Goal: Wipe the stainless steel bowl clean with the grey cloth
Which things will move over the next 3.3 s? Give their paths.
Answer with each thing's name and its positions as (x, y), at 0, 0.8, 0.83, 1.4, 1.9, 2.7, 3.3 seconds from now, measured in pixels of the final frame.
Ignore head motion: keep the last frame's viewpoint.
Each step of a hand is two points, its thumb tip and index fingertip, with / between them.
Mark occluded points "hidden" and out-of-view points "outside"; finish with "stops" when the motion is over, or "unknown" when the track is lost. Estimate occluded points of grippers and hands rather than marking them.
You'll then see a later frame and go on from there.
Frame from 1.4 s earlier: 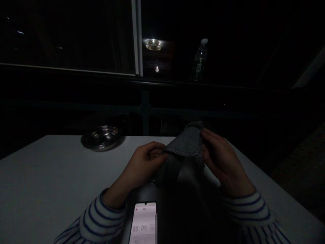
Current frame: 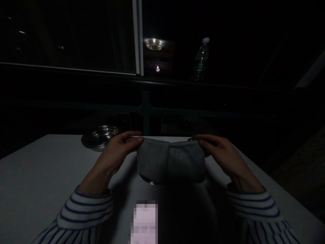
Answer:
grey cloth: (171, 161) (169, 154) (170, 155) (168, 158) (161, 162) (167, 171) (165, 146)
left hand: (145, 139)/(143, 134) (140, 138)/(138, 142) (142, 138)/(139, 142) (165, 146)/(163, 146) (159, 145)/(160, 142) (168, 162)/(167, 165) (161, 144)/(165, 144)
right hand: (197, 141)/(191, 136) (200, 138)/(196, 139) (200, 138)/(196, 139) (176, 148)/(173, 146) (178, 154)/(177, 137) (175, 151)/(168, 145) (164, 160)/(163, 141)

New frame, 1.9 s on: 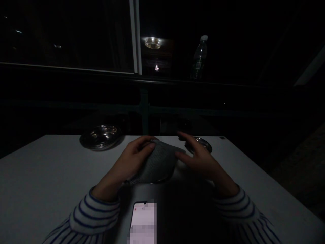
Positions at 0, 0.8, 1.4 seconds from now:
grey cloth: (158, 161) (164, 170) (163, 145)
left hand: (157, 144)/(158, 142) (166, 161)/(165, 164) (158, 143)/(162, 143)
right hand: (176, 152)/(175, 136) (172, 150)/(166, 144) (162, 159)/(161, 140)

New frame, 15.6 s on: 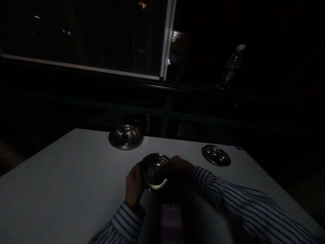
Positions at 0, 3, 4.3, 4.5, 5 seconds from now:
grey cloth: (167, 171) (140, 169) (163, 190) (154, 188) (187, 172)
stainless steel bowl: (155, 171) (159, 168) (158, 169) (159, 168) (159, 166)
right hand: (165, 175)/(164, 171) (136, 174)/(137, 173) (166, 186)/(167, 184) (150, 186)/(150, 183) (187, 170)/(182, 169)

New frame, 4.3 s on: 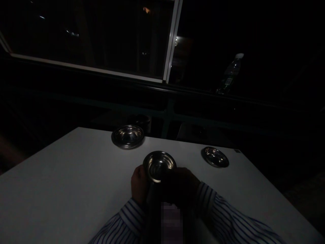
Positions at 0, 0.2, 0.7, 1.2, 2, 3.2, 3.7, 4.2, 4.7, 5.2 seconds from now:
grey cloth: (165, 186) (155, 183) (183, 168) (201, 189) (195, 195) stops
stainless steel bowl: (159, 167) (164, 168) (169, 167) (188, 173) (186, 168) (204, 151) (207, 150) (203, 147) (206, 146) (223, 146)
left hand: (144, 167)/(148, 167) (145, 166)/(146, 167) (148, 165)/(149, 166) (157, 168)/(156, 168) (158, 154)/(159, 159) (167, 153)/(166, 147) (179, 154)/(178, 152) (181, 152)/(179, 150) (183, 150)/(182, 150) (183, 145)/(182, 146)
right hand: (167, 184)/(168, 183) (152, 184)/(152, 181) (188, 169)/(183, 168) (205, 186)/(199, 188) (185, 172)/(186, 180) (198, 146)/(193, 146) (202, 151)/(200, 156) (195, 151)/(194, 155) (198, 152)/(196, 154) (226, 152)/(220, 150)

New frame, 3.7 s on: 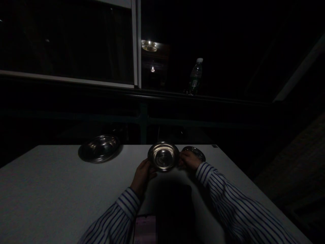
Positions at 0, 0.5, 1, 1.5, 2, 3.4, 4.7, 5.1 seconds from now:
stainless steel bowl: (164, 157) (168, 152) (172, 150) (180, 149) (190, 145) (190, 145) hidden hidden
small stainless steel dish: (195, 153) (195, 153) (195, 153) (193, 155) (193, 155) (190, 145) (166, 154) (166, 154)
left hand: (153, 161)/(153, 158) (157, 158)/(157, 156) (160, 155)/(160, 155) (158, 150)/(159, 151) (184, 145)/(181, 149) (185, 136)/(185, 135) unknown
right hand: (178, 154)/(176, 159) (173, 154)/(173, 158) (176, 154)/(175, 157) (201, 151)/(196, 149) (206, 153)/(207, 156) (207, 146)/(202, 147) (175, 150)/(177, 151) (176, 150)/(179, 151)

